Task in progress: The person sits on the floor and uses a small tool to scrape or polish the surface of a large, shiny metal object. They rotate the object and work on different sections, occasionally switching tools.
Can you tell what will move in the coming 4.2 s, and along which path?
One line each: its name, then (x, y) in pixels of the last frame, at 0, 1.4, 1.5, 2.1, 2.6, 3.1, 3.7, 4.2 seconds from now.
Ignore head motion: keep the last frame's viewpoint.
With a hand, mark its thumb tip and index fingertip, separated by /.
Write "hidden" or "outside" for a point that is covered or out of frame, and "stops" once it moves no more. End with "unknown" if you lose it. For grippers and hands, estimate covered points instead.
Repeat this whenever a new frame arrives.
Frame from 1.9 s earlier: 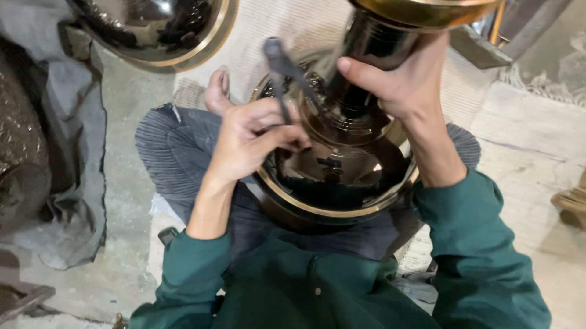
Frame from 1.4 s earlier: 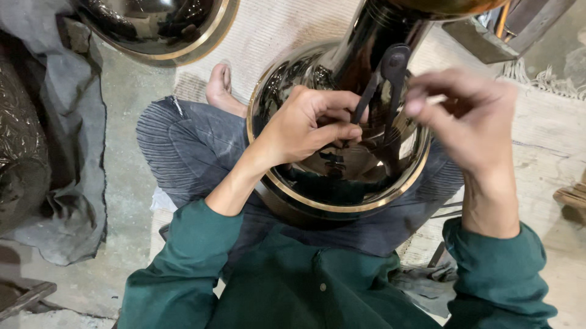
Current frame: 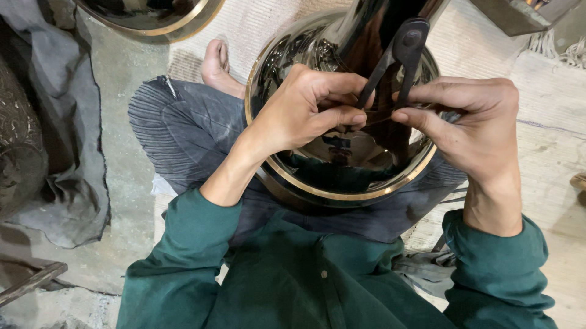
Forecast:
large shiny black vase with brass bands: (353, 78) (351, 76) (351, 76) (355, 73) (357, 76) (356, 78) (356, 76) (368, 85)
dark metal divider compass: (397, 66) (397, 66) (398, 66) (402, 74) (405, 80) (402, 82) (394, 78) (341, 49)
left hand: (364, 115)/(376, 93) (361, 113)/(377, 91) (361, 113)/(376, 91) (360, 117)/(372, 91) (363, 120)/(374, 97) (364, 120)/(376, 98) (360, 119)/(373, 99) (335, 102)/(339, 97)
right hand: (404, 112)/(408, 104) (400, 112)/(407, 107) (400, 112)/(407, 107) (401, 119)/(404, 100) (396, 124)/(403, 104) (395, 121)/(399, 102) (393, 117)/(400, 94) (375, 45)/outside

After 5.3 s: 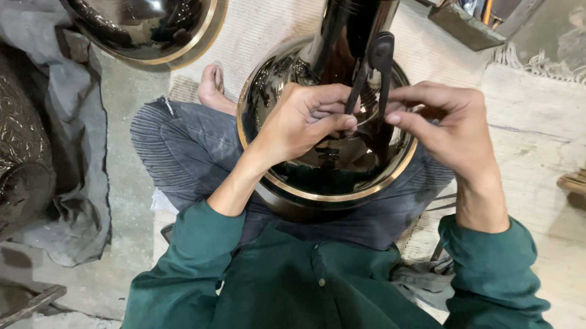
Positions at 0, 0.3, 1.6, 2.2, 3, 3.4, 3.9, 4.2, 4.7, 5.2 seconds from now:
large shiny black vase with brass bands: (337, 87) (336, 88) (321, 79) (320, 79) (325, 78) (325, 80) (328, 83) (328, 81) (328, 87) (327, 81)
dark metal divider compass: (374, 75) (369, 80) (368, 88) (369, 86) (380, 95) (381, 100) (375, 101) (373, 106) (304, 81) (361, 78)
left hand: (355, 119)/(364, 107) (350, 123)/(358, 111) (342, 123)/(349, 92) (342, 122)/(347, 93) (347, 129)/(350, 100) (347, 130)/(352, 103) (347, 133)/(352, 104) (343, 132)/(352, 105) (309, 121)/(307, 115) (343, 121)/(351, 101)
right hand: (393, 116)/(391, 95) (382, 124)/(382, 107) (376, 121)/(383, 108) (377, 119)/(385, 108) (382, 119)/(380, 107) (382, 121)/(379, 107) (379, 121)/(380, 106) (383, 115)/(401, 87) (320, 50)/(332, 0) (375, 53)/(388, 16)

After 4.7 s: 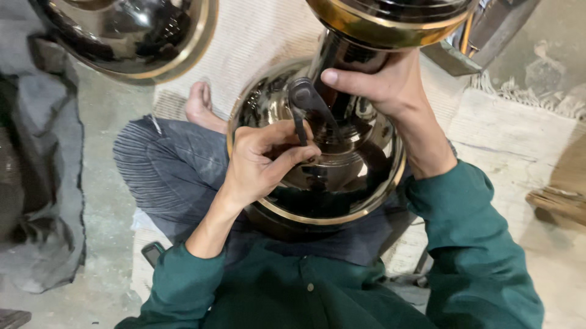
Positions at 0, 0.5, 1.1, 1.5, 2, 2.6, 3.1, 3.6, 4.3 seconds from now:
dark metal divider compass: (309, 108) (358, 118) (379, 106) (370, 93) (355, 87) (346, 80) (351, 83) (375, 91) (387, 101)
left hand: (312, 147)/(311, 141) (346, 148)/(354, 129) (351, 146)/(361, 124) (353, 150)/(359, 127) (349, 152)/(352, 125) (350, 149)/(357, 122) (349, 151)/(357, 123) (354, 153)/(360, 128) (354, 157)/(362, 132)
right hand: (326, 79)/(338, 32) (382, 90)/(394, 55) (385, 144)/(386, 131) (386, 146)/(386, 134) (382, 147)/(389, 143) (380, 141)/(385, 132) (381, 143)/(387, 138) (382, 149)/(388, 138) (382, 145)/(385, 130)

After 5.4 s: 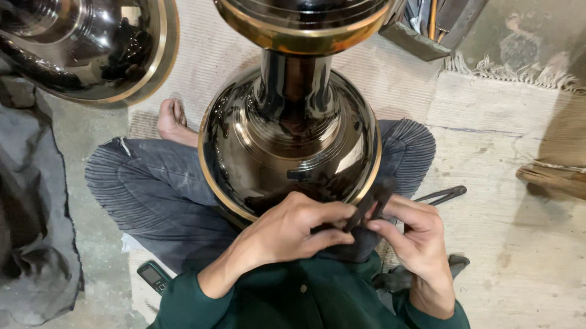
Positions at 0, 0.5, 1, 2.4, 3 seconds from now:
dark metal divider compass: (371, 205) (385, 215) (378, 221) (378, 221) hidden
orange-handled scribing tool: hidden hidden hidden (436, 211) (355, 164)
left hand: (349, 240)/(360, 215) (333, 151)/(310, 143) (347, 73)/(278, 21) (348, 76)/(339, 39) (345, 69)/(325, 20)
right hand: (374, 222)/(372, 211) (374, 217)/(375, 213) (411, 219)/(414, 227) (422, 215)/(427, 215) (322, 170)/(332, 153)

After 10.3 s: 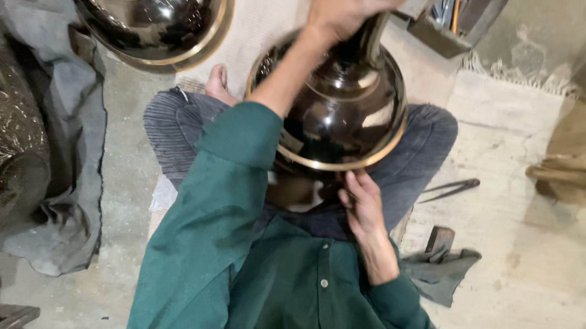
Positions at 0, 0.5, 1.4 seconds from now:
large shiny black vase with brass bands: hidden (339, 70) (334, 57)
right hand: (353, 174)/(347, 166) (391, 157)/(379, 155) (356, 105)/(368, 90)

